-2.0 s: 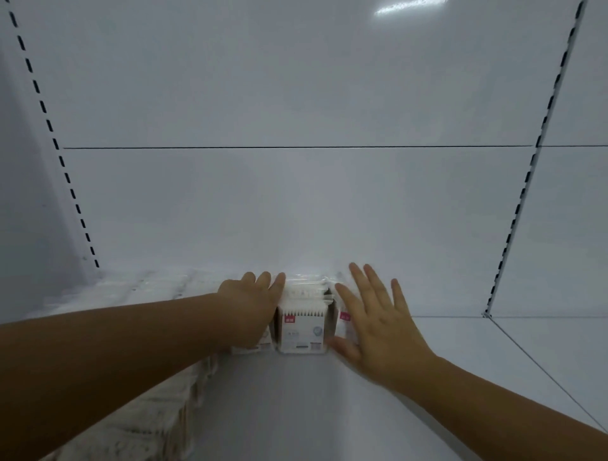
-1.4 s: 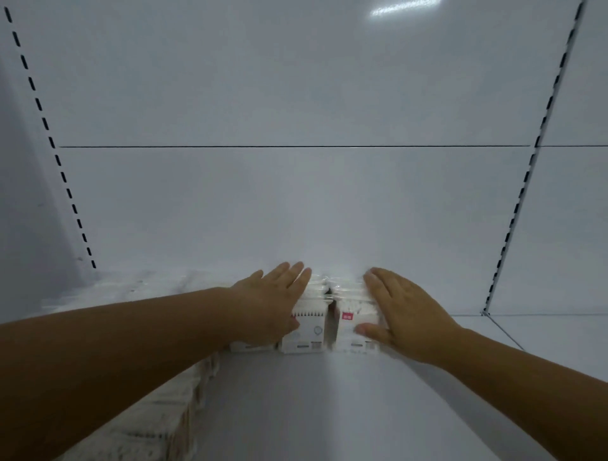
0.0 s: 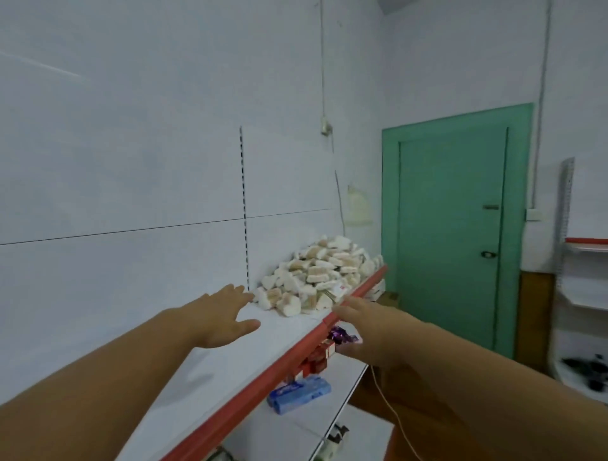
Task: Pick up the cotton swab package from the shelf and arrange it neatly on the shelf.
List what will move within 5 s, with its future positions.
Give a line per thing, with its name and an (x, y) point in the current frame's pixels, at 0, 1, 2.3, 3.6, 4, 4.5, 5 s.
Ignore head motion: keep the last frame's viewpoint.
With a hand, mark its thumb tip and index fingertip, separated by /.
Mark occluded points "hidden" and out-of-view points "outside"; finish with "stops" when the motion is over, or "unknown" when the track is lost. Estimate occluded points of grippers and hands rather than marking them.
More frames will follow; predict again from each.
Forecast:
cotton swab pack with red logo: hidden hidden (313, 239) (303, 287) (284, 388) outside hidden
cotton swab pack with red logo: hidden hidden hidden (306, 287) (285, 367) outside hidden
cotton swab pack with red logo: hidden hidden hidden (333, 274) (319, 342) outside outside
left hand: (260, 317)/(255, 286) (328, 250)/(320, 243) (315, 240)/(305, 238) (318, 281)/(295, 289) (304, 360)/(260, 373) unknown
right hand: (332, 346)/(326, 300) (345, 248)/(339, 242) (329, 246)/(323, 240) (326, 279)/(317, 267) (320, 351)/(290, 342) outside unknown

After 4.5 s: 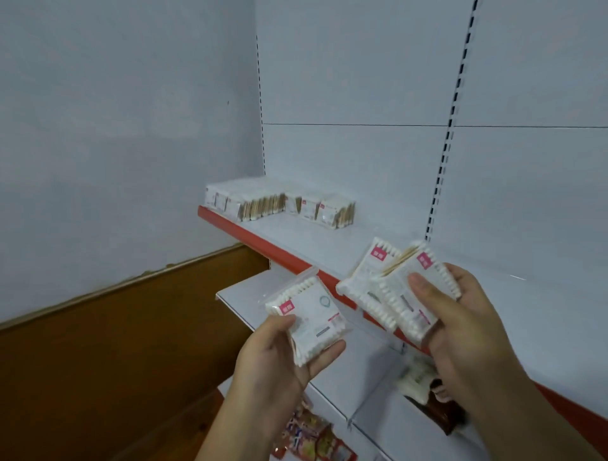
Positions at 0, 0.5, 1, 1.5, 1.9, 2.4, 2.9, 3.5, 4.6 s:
cotton swab pack with red logo: (308, 317) (273, 232) (288, 203) (293, 204) (289, 203) (289, 204) (283, 203) hidden hidden
cotton swab pack with red logo: (371, 280) (323, 193) (297, 204) (301, 208) (300, 208) (305, 210) (305, 210) (305, 210) hidden
cotton swab pack with red logo: (418, 290) (338, 193) (302, 204) (303, 210) (303, 209) (317, 201) (317, 212) (313, 210) hidden
left hand: (300, 314)/(310, 295) (271, 229)/(274, 221) (285, 203)/(277, 183) (284, 213)/(293, 200) (285, 201)/(288, 195) (287, 203)/(291, 193) (299, 212)/(316, 189) (300, 215)/(317, 189) outside
right hand: (410, 276)/(416, 262) (335, 188)/(348, 183) (302, 209)/(309, 197) (302, 214)/(314, 204) (302, 212)/(313, 203) (317, 205)/(326, 193) (318, 212)/(330, 206) (308, 202)/(332, 189) unknown

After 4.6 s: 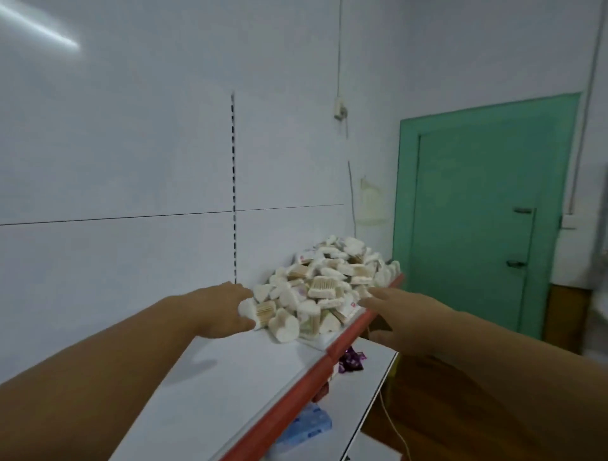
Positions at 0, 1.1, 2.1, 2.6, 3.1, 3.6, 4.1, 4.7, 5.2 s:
cotton swab pack with red logo: hidden (351, 246) (346, 222) (322, 228) (327, 231) (310, 231) (293, 273) hidden hidden
cotton swab pack with red logo: hidden hidden hidden (350, 244) (342, 231) (328, 231) (322, 256) hidden hidden
cotton swab pack with red logo: hidden hidden hidden hidden hidden (353, 246) (362, 247) outside hidden
left hand: (257, 317)/(256, 289) (338, 247)/(337, 242) (348, 219)/(337, 218) (330, 227)/(328, 227) (341, 225)/(340, 228) (330, 230)/(327, 229) (339, 256)/(325, 257) unknown
right hand: (364, 329)/(351, 295) (360, 245)/(358, 242) (359, 218)/(357, 219) (356, 246)/(361, 249) (349, 219)/(347, 230) (355, 248)/(360, 247) (361, 248)/(351, 245) outside unknown

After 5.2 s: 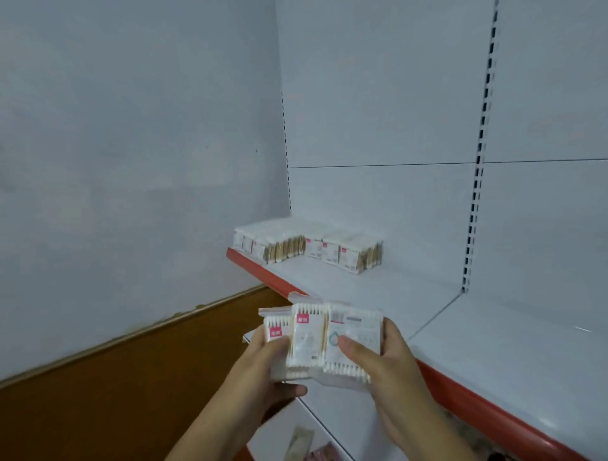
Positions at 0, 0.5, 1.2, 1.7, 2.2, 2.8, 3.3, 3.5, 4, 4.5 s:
cotton swab pack with red logo: (278, 337) (304, 252) (315, 247) (314, 248) (308, 246) (308, 246) (308, 246) (308, 246) (308, 246) hidden
cotton swab pack with red logo: (308, 336) (331, 240) (323, 252) (321, 251) (322, 251) (324, 251) (322, 251) (322, 251) (322, 251) hidden
cotton swab pack with red logo: (352, 344) (353, 249) (339, 266) (338, 264) (337, 261) (350, 262) stops
left hand: (288, 332)/(298, 322) (294, 249)/(293, 238) (313, 246)/(317, 237) (310, 244)/(315, 231) (325, 243)/(332, 229) (324, 250)/(320, 238) (326, 253)/(323, 240) (324, 249)/(317, 237) (321, 247)/(313, 246) (392, 235)/(404, 229)
right hand: (333, 345)/(346, 318) (340, 248)/(346, 231) (326, 265)/(334, 246) (324, 262)/(334, 246) (326, 262)/(334, 243) (335, 260)/(353, 248) (333, 260)/(354, 240) (327, 253)/(350, 239) (320, 236)/(342, 226) (483, 287)/(513, 263)

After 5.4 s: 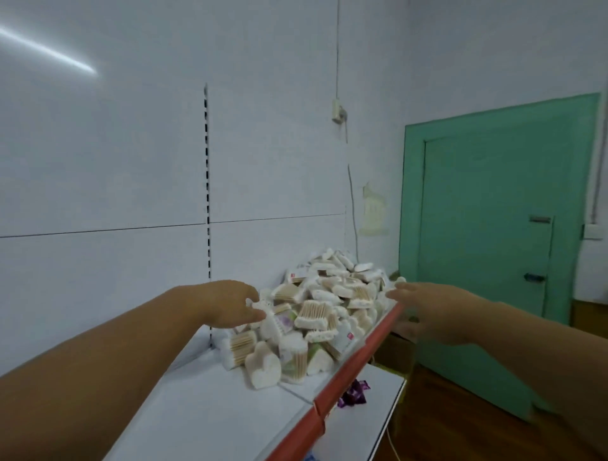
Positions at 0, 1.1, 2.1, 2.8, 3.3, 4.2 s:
cotton swab pack with red logo: hidden (301, 269) (270, 236) (244, 263) (121, 372) hidden
cotton swab pack with red logo: hidden (314, 269) (280, 235) (249, 275) (126, 395) hidden
cotton swab pack with red logo: hidden hidden hidden (291, 260) (179, 328) hidden
left hand: (266, 313)/(258, 298) (305, 277)/(292, 276) (280, 230)/(277, 232) (260, 264)/(252, 261) (167, 335)/(130, 346) unknown
right hand: (391, 321)/(378, 290) (321, 265)/(323, 261) (291, 240)/(289, 244) (295, 259)/(291, 249) (183, 331)/(166, 322) unknown

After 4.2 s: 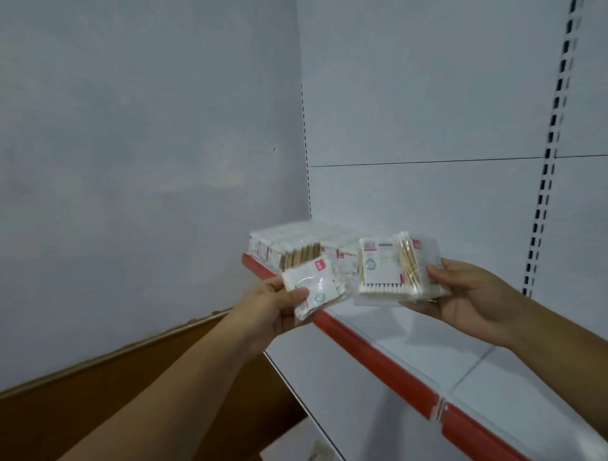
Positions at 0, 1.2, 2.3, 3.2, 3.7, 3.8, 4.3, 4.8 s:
cotton swab pack with red logo: (315, 285) (325, 254) (330, 258) (325, 255) (322, 253) (322, 253) hidden hidden
cotton swab pack with red logo: (381, 269) (343, 265) (346, 268) (338, 254) (336, 262) (333, 261) (353, 272) (358, 276)
cotton swab pack with red logo: (423, 267) (346, 267) (363, 256) (353, 251) (343, 264) (339, 266) (360, 264) (366, 277)
left hand: (308, 296)/(313, 285) (324, 256)/(317, 236) (321, 270)/(331, 248) (335, 253)/(329, 249) (323, 266)/(332, 254) (324, 265)/(331, 254) (347, 276)/(355, 239) (349, 271)/(351, 234)
right hand: (441, 283)/(397, 266) (347, 271)/(348, 256) (361, 263)/(374, 244) (342, 253)/(358, 249) (341, 266)/(349, 255) (336, 269)/(345, 252) (357, 270)/(365, 253) (356, 281)/(379, 258)

